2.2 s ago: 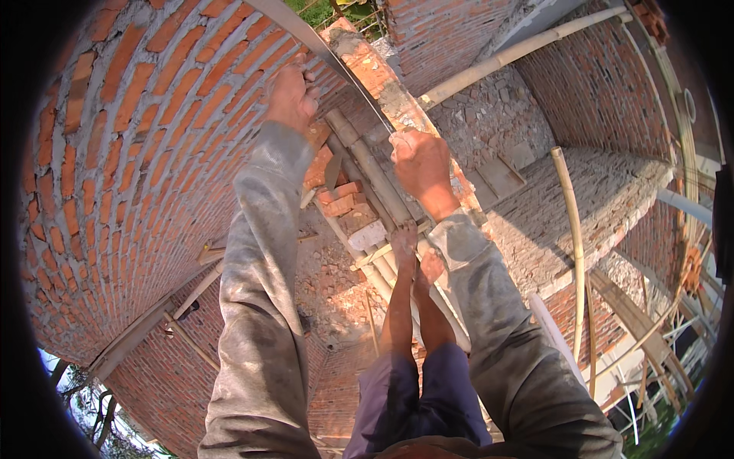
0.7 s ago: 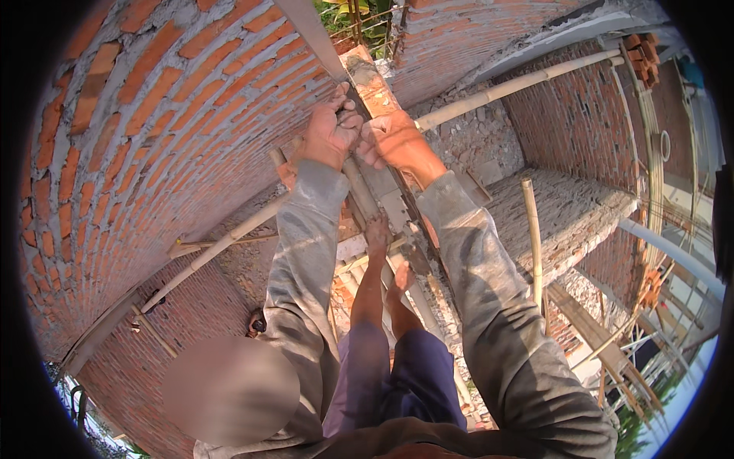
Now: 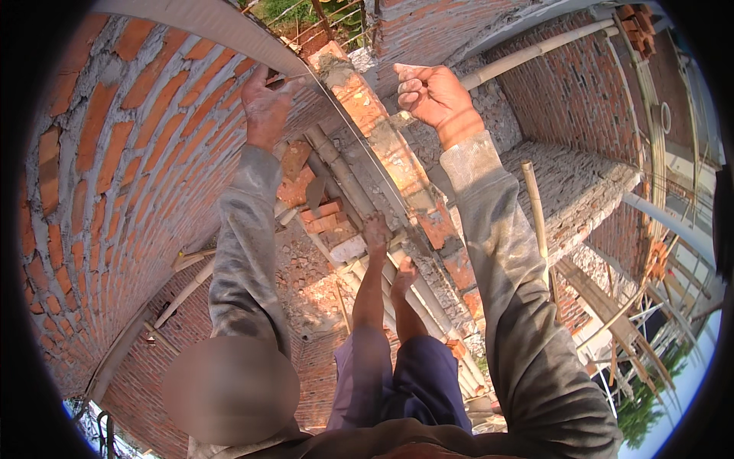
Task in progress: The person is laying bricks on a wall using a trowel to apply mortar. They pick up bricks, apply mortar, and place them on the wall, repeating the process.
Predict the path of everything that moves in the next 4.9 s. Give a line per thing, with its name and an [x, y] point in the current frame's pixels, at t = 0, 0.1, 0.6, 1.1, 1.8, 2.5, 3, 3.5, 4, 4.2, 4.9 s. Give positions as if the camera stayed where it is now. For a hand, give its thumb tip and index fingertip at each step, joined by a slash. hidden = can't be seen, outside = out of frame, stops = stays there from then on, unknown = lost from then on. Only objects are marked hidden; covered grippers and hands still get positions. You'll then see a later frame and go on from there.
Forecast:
thin white mason's string line: [358, 138] [356, 135] [348, 139] [345, 128] [349, 128] [353, 138] [354, 140] [372, 154] [371, 151] [370, 151] [320, 84]
left hand: [299, 80]/[288, 59] [300, 80]/[292, 60] [292, 79]/[278, 54] [301, 70]/[281, 43] [303, 65]/[287, 48] [295, 79]/[285, 67] [292, 80]/[284, 66] [295, 77]/[289, 62] [283, 78]/[283, 69] [281, 75]/[288, 76] [290, 93]/[294, 91]
right hand: [404, 72]/[394, 67] [401, 58]/[391, 52] [371, 29]/[366, 27] outside [267, 17]/[257, 22] [324, 63]/[326, 57] [305, 33]/[304, 33] [300, 41]/[300, 31] [307, 22]/[306, 26] [308, 52]/[307, 55] [328, 94]/[336, 78]

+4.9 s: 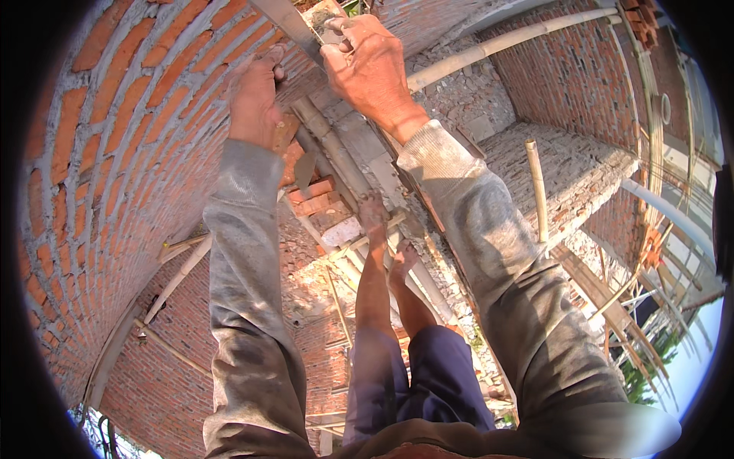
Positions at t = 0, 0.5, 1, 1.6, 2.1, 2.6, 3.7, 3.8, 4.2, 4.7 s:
thin white mason's string line: [315, 34] [372, 112] [372, 115] [317, 89] [367, 107] [367, 105] [308, 28] [306, 26] [390, 141] [376, 120]
left hand: [278, 48]/[282, 47] [296, 30]/[299, 32] [293, 16]/outside [275, 48]/[284, 45] [240, 17]/[239, 18] [250, 6]/[231, 4] [283, 45]/[275, 40] [286, 43]/[280, 37] [293, 39]/[289, 32] [290, 40]/[286, 35]
right hand: [326, 43]/[335, 26] [341, 21]/[350, 28] outside [330, 95]/[334, 90] outside/[306, 4] outside/[310, 3] [316, 36]/[317, 38] [310, 34]/[314, 40] [315, 72]/[327, 85] [339, 46]/[338, 49]

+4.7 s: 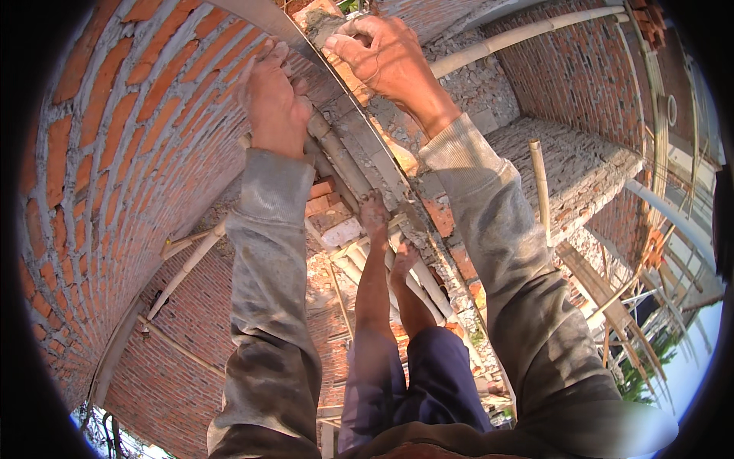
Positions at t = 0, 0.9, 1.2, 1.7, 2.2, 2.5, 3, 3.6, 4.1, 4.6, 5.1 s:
thin white mason's string line: [374, 130] [384, 147] [377, 136] [369, 121] [358, 95] [350, 83] [352, 83] [329, 58] [306, 36] [293, 18] [305, 20]
left hand: [281, 45]/[277, 39] [287, 33]/[287, 29] [289, 28]/[292, 27] [260, 34]/[247, 30] outside outside [247, 25]/[255, 6] [258, 49]/[265, 35] [282, 49]/[292, 39] [298, 61]/[298, 57] [271, 65]/[279, 76]
right hand: [333, 52]/[332, 54] [323, 85]/[326, 90] [385, 35]/[368, 44] outside outside outside outside [257, 67]/[274, 63] [301, 71]/[316, 77] [286, 30]/[300, 27] [314, 29]/[314, 35]

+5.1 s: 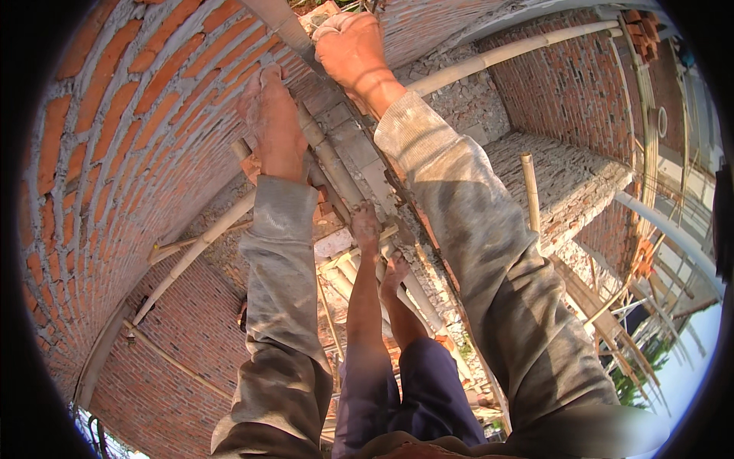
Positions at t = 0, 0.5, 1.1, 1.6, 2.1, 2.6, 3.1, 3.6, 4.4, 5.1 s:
thin white mason's string line: [312, 23] [316, 32] [312, 27] [321, 33] [392, 139] [353, 79] [361, 89] [364, 86] [359, 108] [367, 123]
left hand: [275, 66]/[282, 77] [228, 32]/[230, 43] [270, 52]/[274, 59] [276, 69]/[288, 67] [257, 78]/[270, 54] [296, 17]/[272, 1] [282, 10]/[256, 0] [283, 6]/outside [273, 39]/[274, 31] [288, 17]/[250, 3]
right hand: [319, 33]/[318, 40] [327, 25]/[325, 27] [312, 34]/[318, 36] [286, 60]/[295, 76] [305, 31]/[304, 38] outside outside [280, 1]/[272, 5] [287, 7]/[265, 8] [288, 4]/outside

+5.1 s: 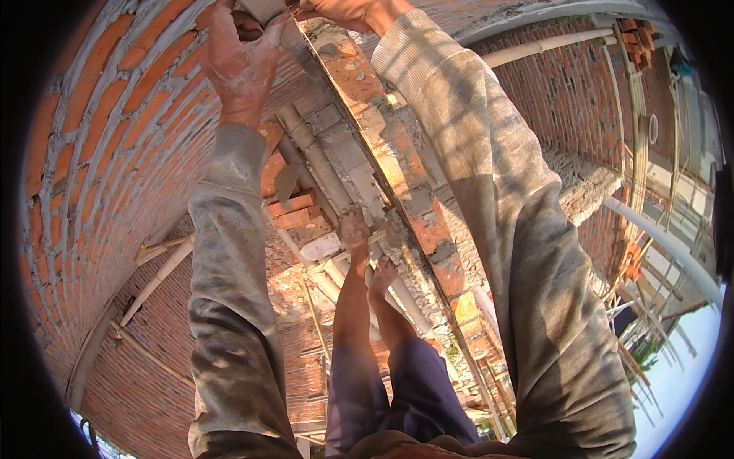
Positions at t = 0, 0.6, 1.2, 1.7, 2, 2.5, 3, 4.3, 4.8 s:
thin white mason's string line: [358, 126] [356, 139] [357, 134] [359, 150] [359, 150] [359, 150] [359, 150] hidden hidden
left hand: [284, 17]/[245, 0] [287, 17]/outside [286, 14]/outside [392, 196]/[391, 193] [390, 273]/[383, 254] [299, 377]/[295, 366] [264, 352]/[259, 341] [504, 427]/[504, 417] [520, 376]/[519, 362]
right hand: [285, 2]/outside [290, 8]/[271, 5] outside [498, 260]/[487, 259] [498, 356]/[490, 359] [460, 411]/[454, 410] outside/[506, 457] unknown

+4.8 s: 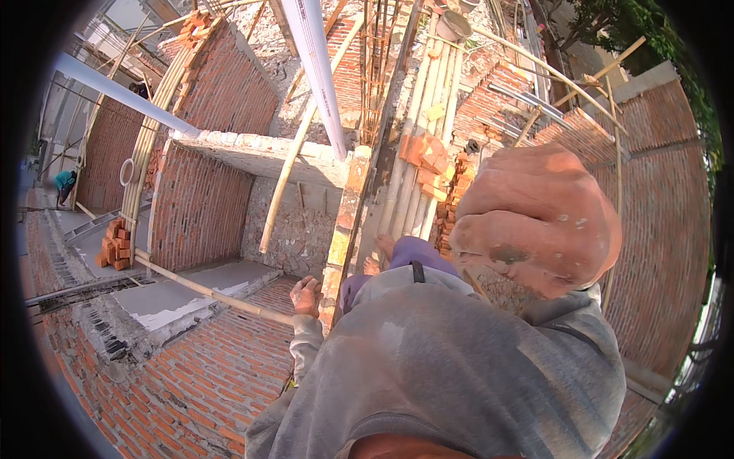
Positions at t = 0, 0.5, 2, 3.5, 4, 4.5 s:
left hand: [314, 280]/[312, 276] [311, 242]/[309, 239] [404, 71]/[405, 71] [440, 11]/[439, 13] [445, 9]/[444, 12] [437, 4]/[436, 6]

